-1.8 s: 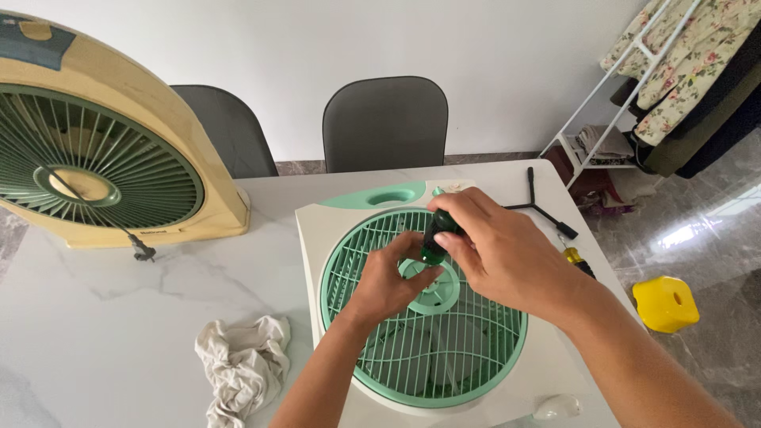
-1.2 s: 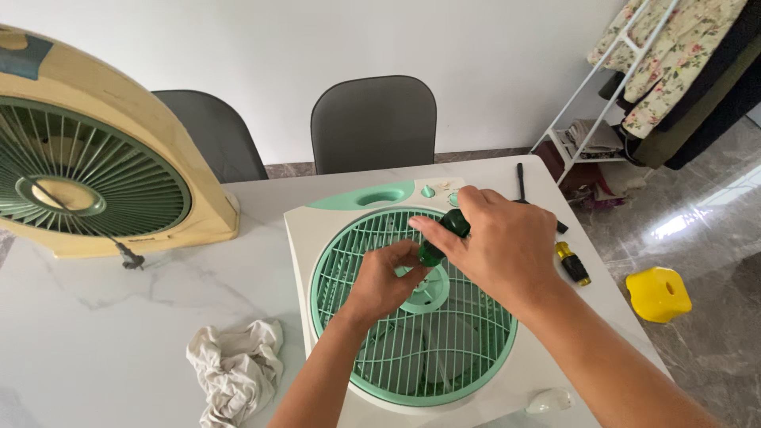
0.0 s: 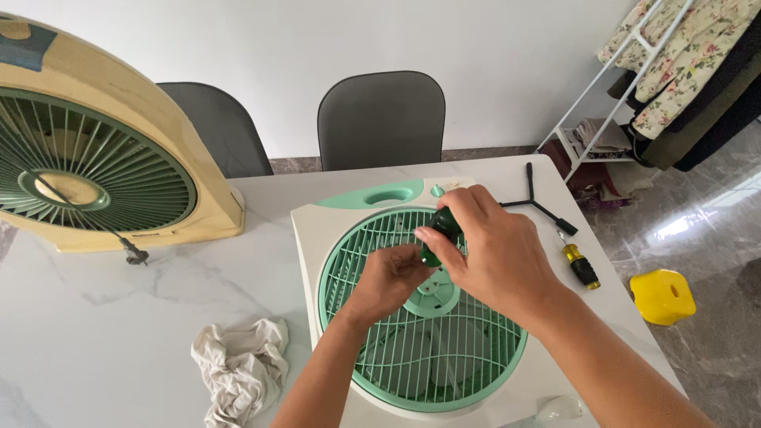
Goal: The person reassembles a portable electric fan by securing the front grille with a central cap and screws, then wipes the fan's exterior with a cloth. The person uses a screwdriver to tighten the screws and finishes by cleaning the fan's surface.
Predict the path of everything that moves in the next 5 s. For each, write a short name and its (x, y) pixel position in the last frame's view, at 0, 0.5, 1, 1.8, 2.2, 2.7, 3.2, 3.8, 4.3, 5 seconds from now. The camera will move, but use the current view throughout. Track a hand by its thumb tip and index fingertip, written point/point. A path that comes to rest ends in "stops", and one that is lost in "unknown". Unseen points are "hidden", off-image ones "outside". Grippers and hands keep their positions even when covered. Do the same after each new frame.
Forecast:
green-handled screwdriver: (436, 243) (439, 239) (545, 228) (557, 290) (540, 286) (542, 284) (569, 279) stops
white cloth: (240, 366) (240, 366) (240, 366) (240, 366) (240, 366) (240, 366) (240, 366) (289, 330) (478, 226) (444, 276)
left hand: (430, 270)/(433, 266) (431, 271)/(433, 263) (464, 252)/(466, 263) (554, 267)/(548, 245) (551, 275)/(545, 261) (550, 279)/(544, 267) (488, 286)/(491, 273) (212, 394)/(215, 383) (359, 314)/(344, 287) (451, 318)/(402, 268)
right hand: (422, 233)/(447, 208) (422, 233)/(457, 207) (603, 202)/(600, 196) (556, 302)/(566, 298) (536, 296)/(549, 297) (537, 294)/(553, 286) (495, 270)/(485, 255) (250, 387)/(235, 373) (491, 239)/(499, 210) (465, 292)/(456, 279)

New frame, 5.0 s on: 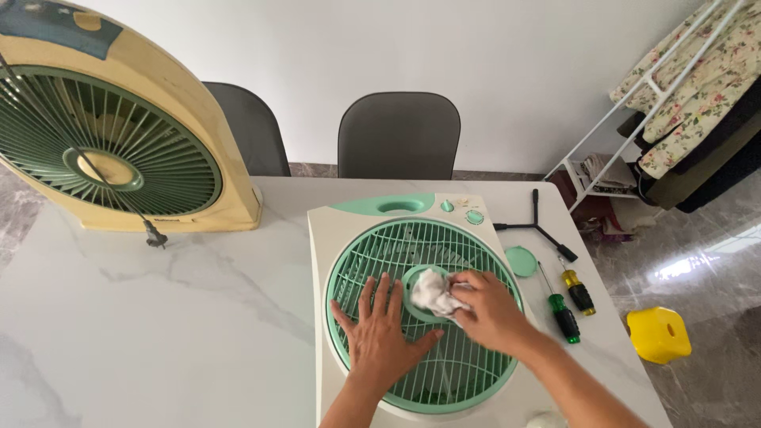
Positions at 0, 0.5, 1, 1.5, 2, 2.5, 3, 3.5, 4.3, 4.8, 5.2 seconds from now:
white cloth: (436, 294) (418, 284) (474, 309) (543, 343) (549, 338) stops
round mint green fan cap: (520, 262) (520, 262) (520, 262) (520, 262) (527, 255) (529, 221) (462, 272) (435, 271) (656, 283) outside outside
left hand: (440, 336)/(396, 281) (442, 338)/(393, 286) (438, 340)/(394, 283) (489, 310)/(472, 272) (513, 294)/(507, 278) (429, 274)/(430, 262) (412, 267)/(413, 259) (405, 270)/(408, 269) (546, 269)/(550, 270) (722, 328)/(715, 328) (672, 303)/(664, 302)
right hand: (456, 313)/(448, 298) (428, 284)/(412, 272) (497, 313)/(477, 300) (531, 326)/(533, 321) (509, 284)/(504, 277) (525, 226)/(520, 225) (471, 252)/(460, 254) (448, 261)/(436, 254) (648, 298)/(632, 298) outside (694, 309)/(668, 284)

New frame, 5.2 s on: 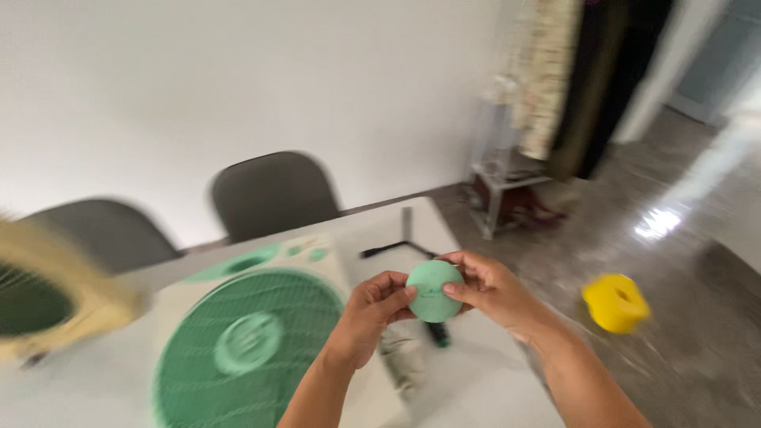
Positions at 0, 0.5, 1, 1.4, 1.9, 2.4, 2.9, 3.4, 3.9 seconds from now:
round mint green fan cap: (434, 291) (150, 352) (129, 335) (120, 318) (112, 317) (71, 319) (71, 315) (77, 308) (70, 308)
left hand: (411, 286)/(418, 286) (189, 346)/(191, 331) (198, 338)/(195, 315) (200, 330)/(199, 308) (210, 324)/(208, 307) (241, 346)/(226, 306) (242, 345)/(228, 302) (247, 348)/(233, 304) (241, 350)/(234, 305)
right hand: (443, 285)/(434, 265) (270, 309)/(268, 293) (270, 297)/(269, 290) (273, 293)/(273, 286) (268, 301)/(272, 290) (258, 307)/(265, 292) (259, 320)/(265, 293) (256, 326)/(265, 294) (253, 327)/(262, 295)

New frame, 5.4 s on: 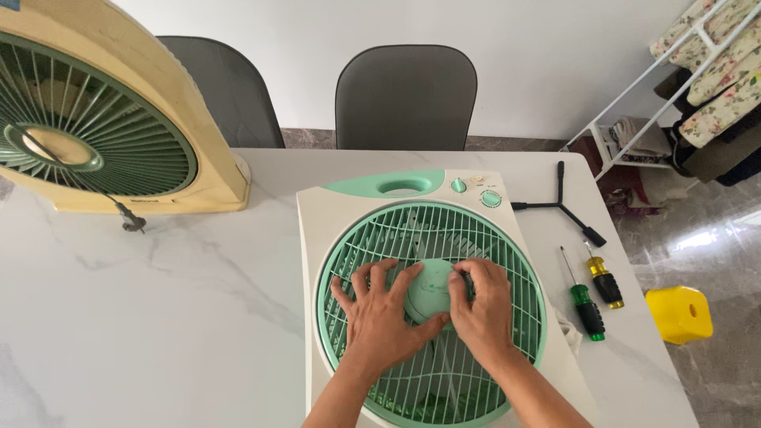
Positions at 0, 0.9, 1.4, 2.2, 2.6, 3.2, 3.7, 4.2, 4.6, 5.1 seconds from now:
left hand: (444, 326)/(418, 268) (456, 306)/(410, 266) (452, 314)/(410, 273) (452, 308)/(414, 275) (452, 308)/(413, 274) (418, 293)/(377, 273) (417, 290)/(378, 273) (415, 288)/(380, 269) stops
right hand: (452, 275)/(457, 272) (449, 271)/(444, 268) (445, 280)/(439, 263) (447, 279)/(442, 264) (444, 281)/(441, 265) (430, 276)/(449, 262) (427, 274)/(451, 259) (427, 275)/(446, 260) (426, 275)/(448, 256) (430, 275)/(443, 264)

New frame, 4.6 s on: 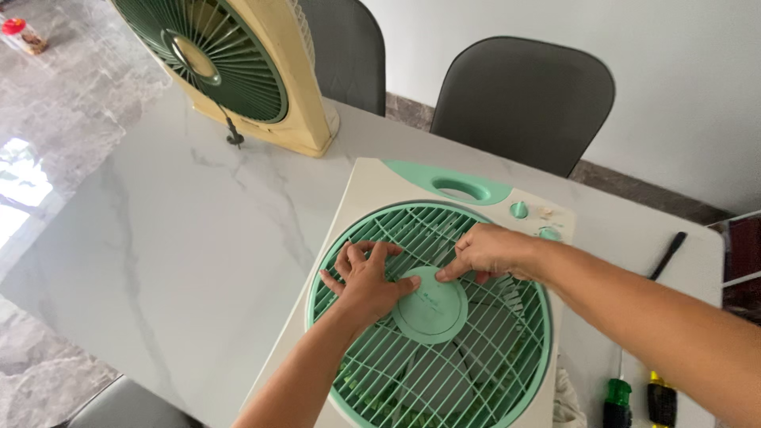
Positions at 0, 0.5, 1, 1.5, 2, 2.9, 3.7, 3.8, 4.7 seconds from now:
round mint green fan cap: (429, 304) (426, 305) (383, 300) (359, 289) (362, 283) (361, 285) (389, 278) (394, 283) (420, 302)
left hand: (420, 285)/(399, 253) (418, 283)/(396, 253) (425, 346)/(418, 254) (427, 345)/(413, 260) (426, 344)/(411, 258) (425, 349)/(424, 269) (412, 319)/(414, 262) (411, 314)/(415, 261) (439, 312)/(437, 249)
right hand: (439, 279)/(472, 271) (443, 281)/(464, 277) (432, 288)/(433, 270) (426, 269)/(427, 265) (422, 282)/(433, 269) (434, 285)/(438, 272) (455, 313)/(464, 282) (455, 319)/(464, 287) (461, 313)/(473, 288)

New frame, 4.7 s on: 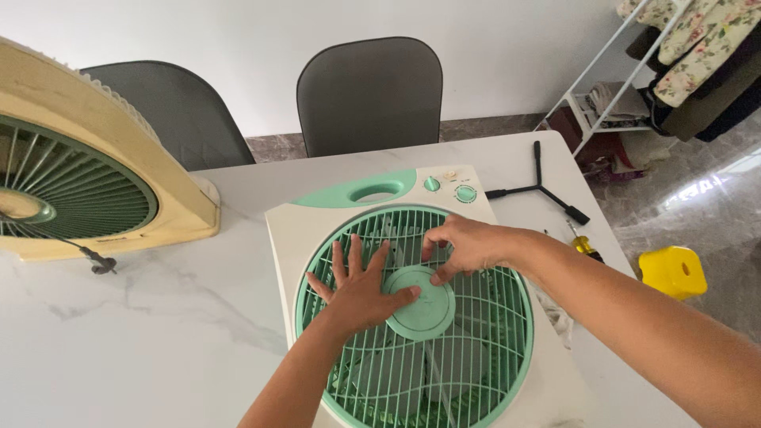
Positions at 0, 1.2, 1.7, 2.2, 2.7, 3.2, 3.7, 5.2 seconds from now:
white and mint green box fan: (413, 315) (411, 311) (415, 323) (381, 248) (381, 295) (365, 304) (334, 302) (365, 300)
white cloth: (555, 319) (555, 319) (555, 319) (555, 319) (555, 319) (555, 319) (506, 330) (240, 179)
round mint green fan cap: (419, 302) (382, 396) stops
left hand: (419, 298)/(384, 247) (294, 288)/(293, 306) (286, 278)/(294, 297) (107, 271)/(146, 231) (132, 338)/(183, 286) outside/(142, 425) (531, 390)/(541, 355) outside
right hand: (437, 288)/(431, 262) (487, 231)/(489, 243) (499, 228)/(494, 242) (608, 172)/(557, 161) (587, 238)/(557, 210) (568, 243)/(535, 218) (511, 341)/(507, 311) (273, 135)/(319, 149)

